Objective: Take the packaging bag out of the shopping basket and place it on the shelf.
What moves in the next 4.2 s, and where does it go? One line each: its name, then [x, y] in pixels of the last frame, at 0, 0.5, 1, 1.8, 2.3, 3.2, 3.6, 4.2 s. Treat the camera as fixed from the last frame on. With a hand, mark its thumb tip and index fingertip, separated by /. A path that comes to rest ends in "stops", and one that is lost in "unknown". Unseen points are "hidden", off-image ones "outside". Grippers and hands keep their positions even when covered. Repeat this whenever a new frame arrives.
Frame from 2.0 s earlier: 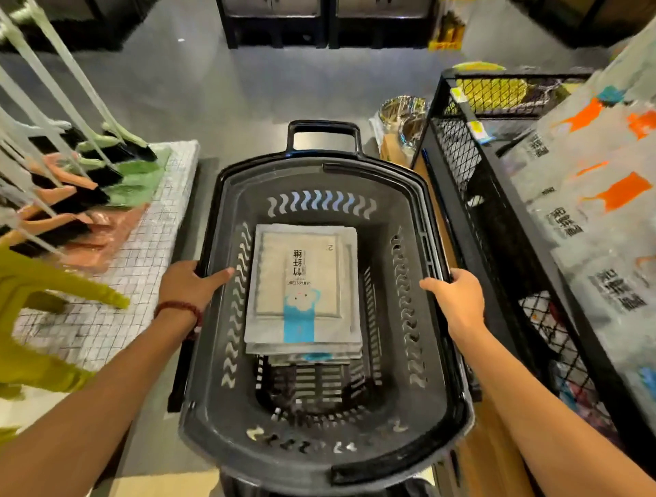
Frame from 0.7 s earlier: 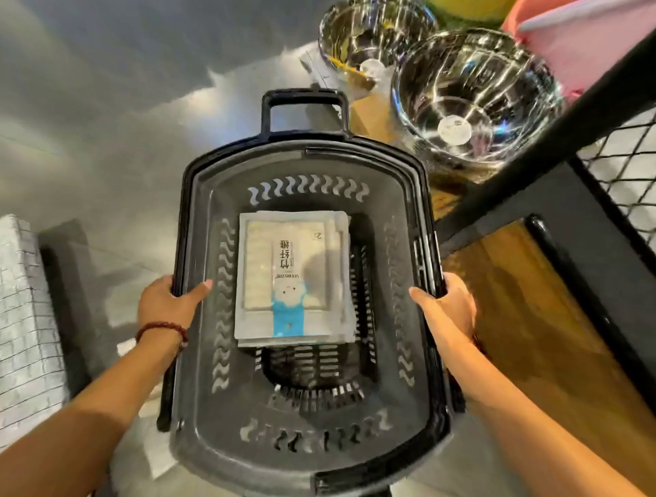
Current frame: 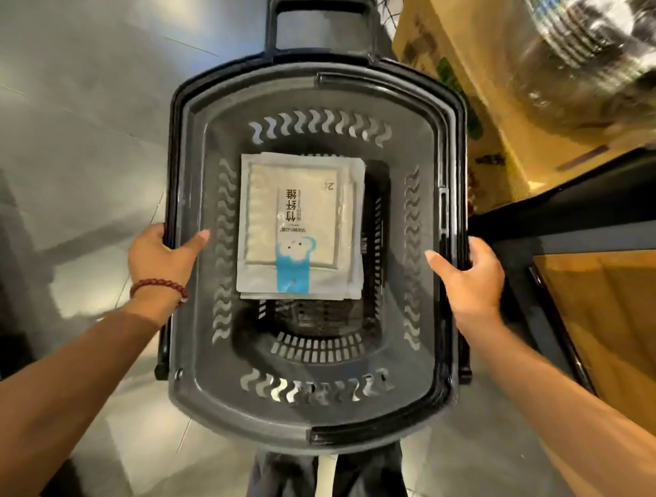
white and blue dishcloth packet: [295, 225] [284, 219] [292, 224] [291, 210] [198, 226] [196, 225] [156, 220] hidden
white and blue dishcloth packet: hidden hidden hidden hidden [312, 225] [334, 168] [259, 224] [214, 227]
white and blue dishcloth packet: hidden hidden hidden hidden hidden [284, 224] [302, 225] [321, 227]
left hand: [214, 226]/[192, 231] [209, 234]/[177, 233] [202, 234]/[178, 229] [242, 212]/[228, 201] [179, 233]/[167, 234] [174, 232]/[169, 225] [173, 204]/[191, 214] [195, 236]/[177, 220]
right hand: [429, 248]/[452, 239] [435, 232]/[465, 209] [304, 244]/[334, 236] [328, 238]/[337, 202] [342, 239]/[365, 228] [375, 202]/[379, 176] [308, 236]/[304, 200] [327, 243]/[354, 239]

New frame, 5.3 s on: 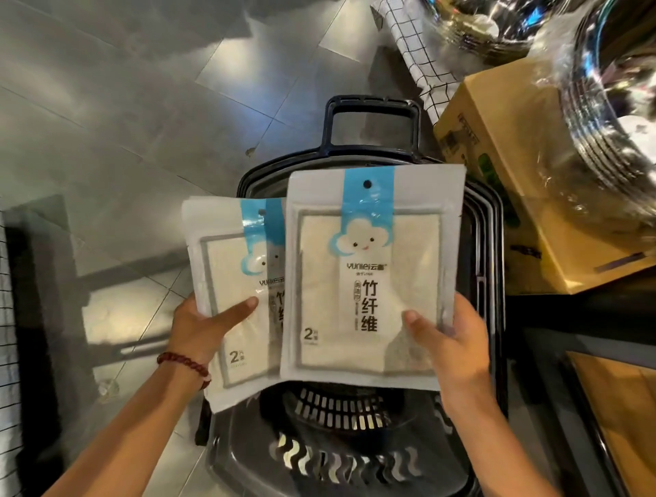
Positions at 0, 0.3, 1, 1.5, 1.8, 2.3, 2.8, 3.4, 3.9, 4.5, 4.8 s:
white and blue dishcloth packet: hidden hidden [237, 289] [242, 270] hidden hidden hidden hidden hidden [264, 259] [263, 243]
white and blue dishcloth packet: [251, 297] [225, 305] [251, 289] [254, 270] hidden hidden hidden hidden hidden [277, 292] [277, 293]
white and blue dishcloth packet: [371, 277] [324, 292] [333, 287] [330, 276] [269, 270] [269, 268] [270, 270] [267, 278] [235, 277] hidden hidden
white and blue dishcloth packet: hidden hidden hidden hidden [354, 299] [358, 299] [385, 257] [409, 225] [327, 273] [364, 283] [373, 289]
left hand: [254, 301]/[239, 287] [250, 287]/[247, 286] [265, 283]/[264, 281] [294, 286]/[276, 266] [253, 284]/[238, 269] [256, 290]/[237, 268] [252, 280]/[235, 266] [251, 275]/[240, 265] [248, 249]/[275, 269] [262, 252]/[263, 259] [243, 259]/[246, 251]
right hand: [405, 311]/[414, 283] [360, 317]/[363, 291] [366, 321]/[369, 296] [356, 304]/[365, 278] [364, 286]/[377, 270] [350, 319]/[366, 313] [412, 289]/[417, 281] [438, 274]/[454, 256] [369, 294]/[373, 267] [401, 314]/[417, 277] [402, 326]/[409, 288]

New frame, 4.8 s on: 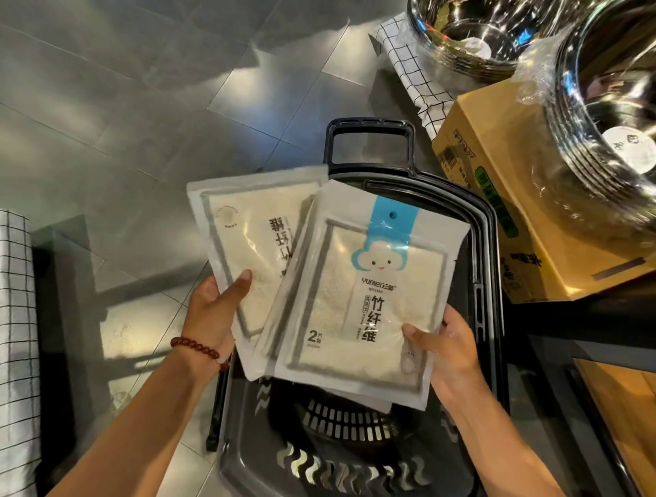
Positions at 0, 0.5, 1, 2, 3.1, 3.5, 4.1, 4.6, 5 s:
white and blue dishcloth packet: [269, 256] [219, 236] [251, 271] [342, 300] [330, 286] [226, 236] hidden hidden hidden
white and blue dishcloth packet: [282, 302] [300, 321] hidden hidden hidden hidden hidden hidden hidden
white and blue dishcloth packet: [371, 297] [404, 305] [443, 316] [453, 330] [456, 333] outside hidden hidden hidden
left hand: [250, 271]/[253, 264] [244, 267]/[244, 255] [254, 299]/[260, 296] [360, 334]/[360, 333] [313, 299]/[304, 284] [197, 280]/[187, 245] unknown
right hand: [398, 331]/[407, 297] [430, 337]/[437, 307] [463, 345]/[484, 312] [465, 356]/[482, 332] [480, 358]/[496, 332] outside unknown

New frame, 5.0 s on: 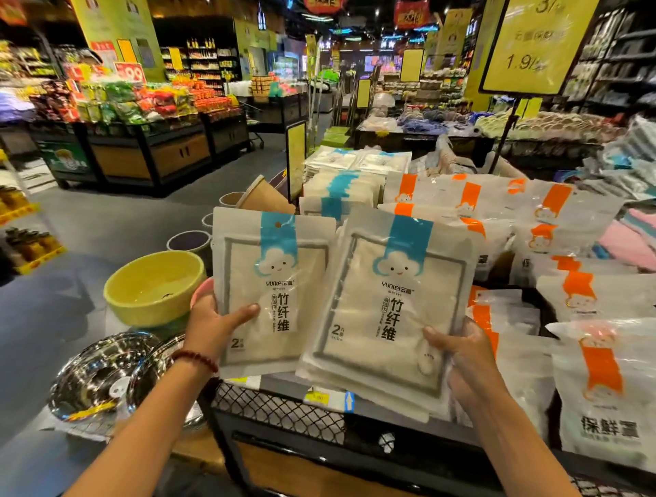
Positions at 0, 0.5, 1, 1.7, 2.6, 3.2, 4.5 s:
white and blue dishcloth packet: [275, 292] [269, 257] [244, 233] [250, 263] [258, 265] [268, 275] [317, 304]
white and blue dishcloth packet: [395, 307] [389, 289] [338, 266] [324, 294] [326, 305] [328, 299] [328, 299]
left hand: [261, 308]/[240, 290] [259, 273]/[241, 266] [240, 263]/[235, 250] [241, 299]/[235, 289] [250, 299]/[243, 289] [264, 305]/[257, 294] [306, 328]/[300, 324]
right hand: [417, 332]/[428, 309] [408, 309]/[416, 296] [356, 284]/[363, 272] [337, 311]/[354, 308] [342, 317]/[363, 312] [314, 342]/[318, 339] [304, 384]/[311, 385]

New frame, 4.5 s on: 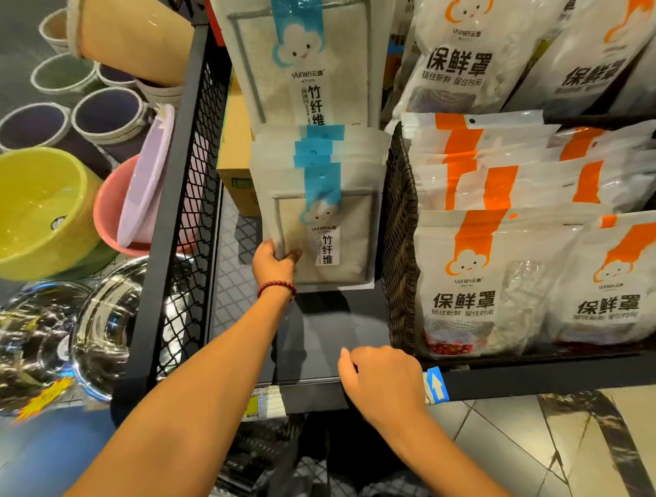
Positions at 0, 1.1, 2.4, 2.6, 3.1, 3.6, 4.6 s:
white and blue dishcloth packet: [321, 227] [339, 287] hidden hidden hidden hidden hidden
left hand: [300, 252]/[289, 248] [161, 472]/[135, 462] outside outside outside outside outside
right hand: [343, 360]/[367, 375] outside/[250, 474] outside outside/[226, 496] outside outside outside

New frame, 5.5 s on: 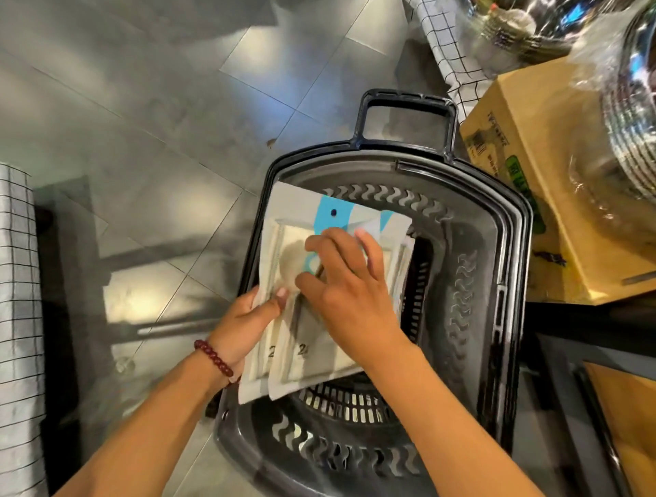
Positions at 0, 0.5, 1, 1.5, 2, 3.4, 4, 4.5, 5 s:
white and blue dishcloth packet: [266, 297] [258, 279] hidden hidden hidden hidden hidden hidden hidden
white and blue dishcloth packet: [333, 292] [339, 273] [280, 273] [263, 272] [257, 281] [251, 275] [241, 279] hidden hidden
white and blue dishcloth packet: hidden hidden [367, 275] [363, 281] [382, 296] [379, 290] [362, 261] [255, 288] [233, 280]
left hand: [288, 290]/[299, 285] [303, 307]/[301, 276] [276, 291]/[264, 265] [254, 289]/[246, 267] [246, 292]/[238, 272] [249, 296]/[238, 270] [235, 268]/[235, 265] [239, 304]/[230, 279] [227, 301]/[219, 281]
right hand: [319, 280]/[312, 284] [319, 263]/[367, 231] [365, 274]/[374, 264] [364, 306]/[386, 304] [418, 325]/[407, 295] [372, 313]/[387, 318] [408, 271]/[411, 245] [325, 287]/[321, 286] [366, 348]/[399, 344]

